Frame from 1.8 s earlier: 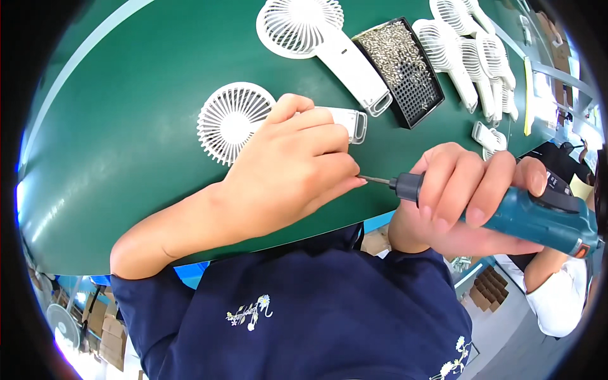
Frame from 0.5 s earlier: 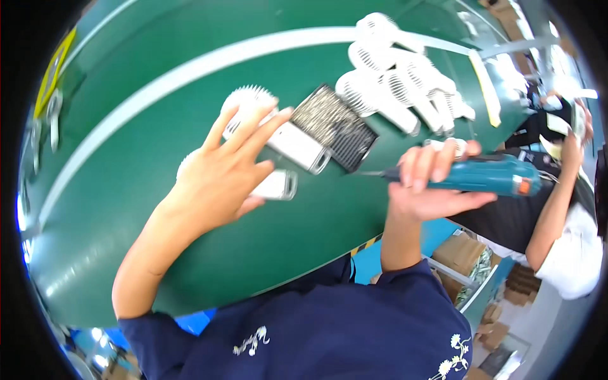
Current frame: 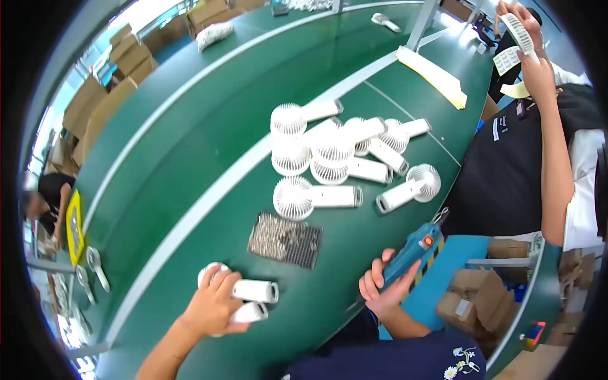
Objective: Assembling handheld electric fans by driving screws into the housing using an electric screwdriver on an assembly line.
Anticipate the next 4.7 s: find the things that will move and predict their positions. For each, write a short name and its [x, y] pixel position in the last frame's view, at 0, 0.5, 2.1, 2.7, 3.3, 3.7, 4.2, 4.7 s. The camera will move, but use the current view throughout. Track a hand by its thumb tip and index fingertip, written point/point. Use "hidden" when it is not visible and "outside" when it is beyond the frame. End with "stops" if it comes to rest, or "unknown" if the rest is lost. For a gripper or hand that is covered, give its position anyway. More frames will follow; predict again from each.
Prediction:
teal electric screwdriver: [404, 261] [399, 261] hidden hidden [395, 266] [356, 203] [330, 204] [307, 248]
white handheld fan: [237, 314] [362, 88] hidden hidden hidden hidden hidden hidden
white handheld fan: [239, 287] [364, 65] hidden hidden hidden hidden hidden hidden
white handheld fan: [97, 268] [97, 268] [88, 269] [181, 304] [215, 297] [226, 284] [236, 279] [229, 281]
white handheld fan: [85, 282] [85, 282] [95, 258] [169, 328] [204, 322] [207, 310] [235, 311] [232, 313]
left hand: [246, 325]/[234, 306] [384, 76]/[360, 71] [104, 266]/[96, 271] [180, 296]/[187, 291] [231, 336]/[200, 304] [272, 320]/[250, 280] [295, 286]/[253, 257] [277, 293]/[270, 272]
right hand: [421, 261]/[385, 258] [417, 263]/[385, 254] [396, 211]/[360, 211] [336, 218]/[315, 220] [423, 255]/[376, 248] [416, 227]/[320, 169] [386, 221]/[296, 183] [344, 254]/[280, 214]

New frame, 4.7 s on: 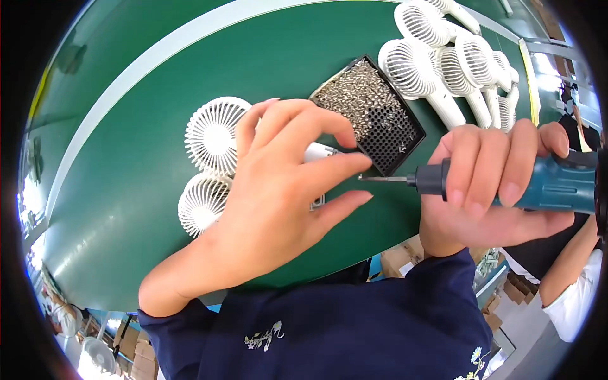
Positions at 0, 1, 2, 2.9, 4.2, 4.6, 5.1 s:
teal electric screwdriver: [513, 182] [478, 209] [519, 148] [500, 206] [477, 267] [519, 148] [510, 217]
white handheld fan: [255, 142] [254, 140] [252, 143] [256, 140] [260, 134] [250, 131] [247, 136]
left hand: [334, 193]/[352, 157] [328, 169]/[332, 154] [327, 166]/[326, 157] [337, 189]/[340, 183] [330, 179]/[328, 170] [315, 164]/[325, 156] [336, 189]/[342, 171]
right hand: [564, 236]/[564, 139] [510, 278]/[483, 148] [543, 202]/[536, 98] [541, 256]/[532, 167] [492, 318]/[506, 245] [537, 197]/[526, 101] [552, 265]/[569, 181]

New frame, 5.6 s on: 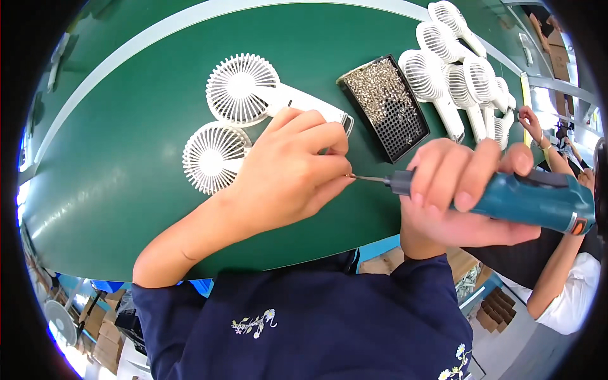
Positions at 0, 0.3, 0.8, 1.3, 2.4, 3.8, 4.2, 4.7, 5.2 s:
teal electric screwdriver: [494, 197] [491, 204] [466, 218] [438, 239] [510, 136] [464, 270] [465, 247] [501, 237] [472, 214]
white handheld fan: [275, 99] [275, 99] [275, 99] [275, 99] [275, 99] [275, 99] [275, 99] [275, 99] [266, 117]
white handheld fan: [242, 162] [243, 165] [239, 160] [240, 162] [283, 168] [268, 172] [268, 172] [290, 171] [270, 172]
right hand: [536, 243]/[528, 154] [522, 249]/[507, 167] [493, 278]/[461, 159] [453, 294]/[404, 183] [527, 181]/[504, 91] [456, 269]/[445, 229] [467, 294]/[434, 208] [516, 282]/[529, 226] [475, 229]/[458, 202]

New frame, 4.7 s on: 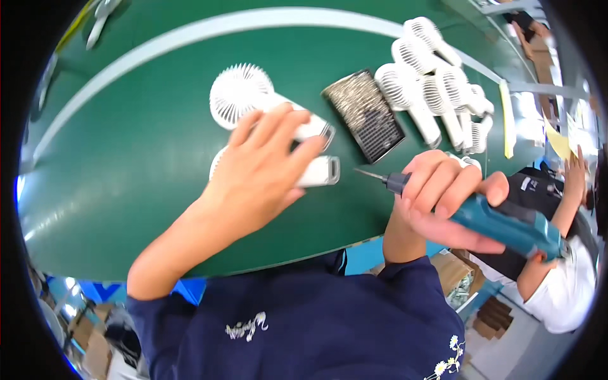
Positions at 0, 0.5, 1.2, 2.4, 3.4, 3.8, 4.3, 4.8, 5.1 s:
teal electric screwdriver: [475, 211] [454, 209] [431, 205] [420, 186] [437, 213] [433, 205] [437, 209] [426, 194] [430, 189]
white handheld fan: [270, 106] [258, 126] [424, 32] hidden hidden hidden hidden hidden hidden
white handheld fan: [280, 171] [261, 175] [423, 47] hidden hidden hidden hidden hidden hidden
white handheld fan: hidden [121, 3] [121, 3] [121, 3] [121, 3] outside hidden hidden hidden
left hand: [301, 184]/[312, 153] [256, 195]/[265, 160] [443, 47]/[434, 30] [447, 12]/outside outside outside unknown
right hand: [501, 255]/[497, 191] [459, 223]/[438, 197] [428, 210]/[418, 190] [428, 193]/[415, 170] [452, 217]/[440, 193] [451, 209]/[434, 185] [447, 220]/[432, 194] [438, 204]/[421, 178] [440, 198]/[423, 172]

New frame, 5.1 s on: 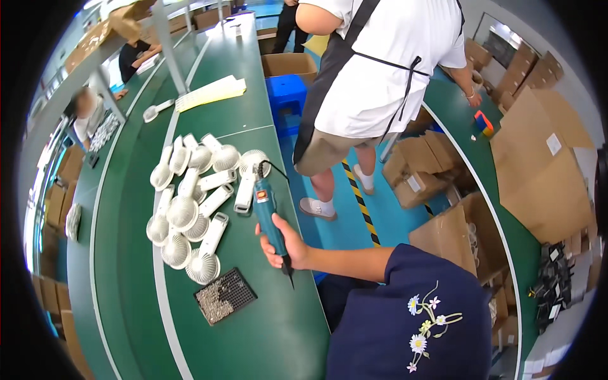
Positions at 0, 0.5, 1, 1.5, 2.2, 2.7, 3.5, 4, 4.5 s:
teal electric screwdriver: [272, 223] [285, 221] [278, 218] [206, 235] [224, 247] [223, 299] [237, 319] [227, 281] [198, 251]
white handheld fan: hidden [249, 372] [252, 359] [240, 346] [228, 344] [229, 342] stops
white handheld fan: hidden outside outside [248, 372] [250, 367] stops
left hand: outside outside/[241, 373] outside [280, 331]/[246, 330] [263, 325]/[236, 320] [273, 323]/[263, 325] [266, 322]/[256, 322] [266, 328]/[255, 321] [260, 325]/[254, 320]
right hand: [278, 211]/[259, 232] [291, 211]/[270, 233] [282, 196]/[258, 219] [235, 206]/[183, 246] [245, 214]/[187, 250] [229, 281]/[200, 307] [262, 307]/[217, 329] [246, 260]/[194, 289] [219, 229]/[174, 259]

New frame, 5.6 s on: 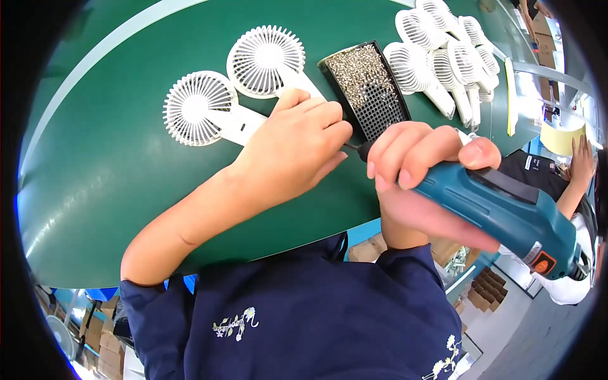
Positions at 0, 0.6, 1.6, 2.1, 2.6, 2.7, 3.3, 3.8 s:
teal electric screwdriver: [475, 201] [459, 205] [498, 128] [508, 179] [484, 218] [477, 222] [470, 211] [494, 129]
white handheld fan: [228, 122] [228, 122] [263, 148] [270, 153] stops
left hand: [337, 157]/[335, 146] [332, 145]/[333, 140] [283, 173]/[293, 146] [347, 156]/[364, 124] [340, 174]/[348, 158] [335, 174]/[342, 153] [331, 169]/[330, 154] [333, 165]/[331, 154]
right hand: [491, 265]/[479, 155] [473, 262]/[453, 151] [515, 172]/[499, 84] [542, 229]/[552, 146] [502, 273]/[504, 180] [490, 275]/[485, 173] [486, 263]/[467, 171] [512, 179]/[495, 87]

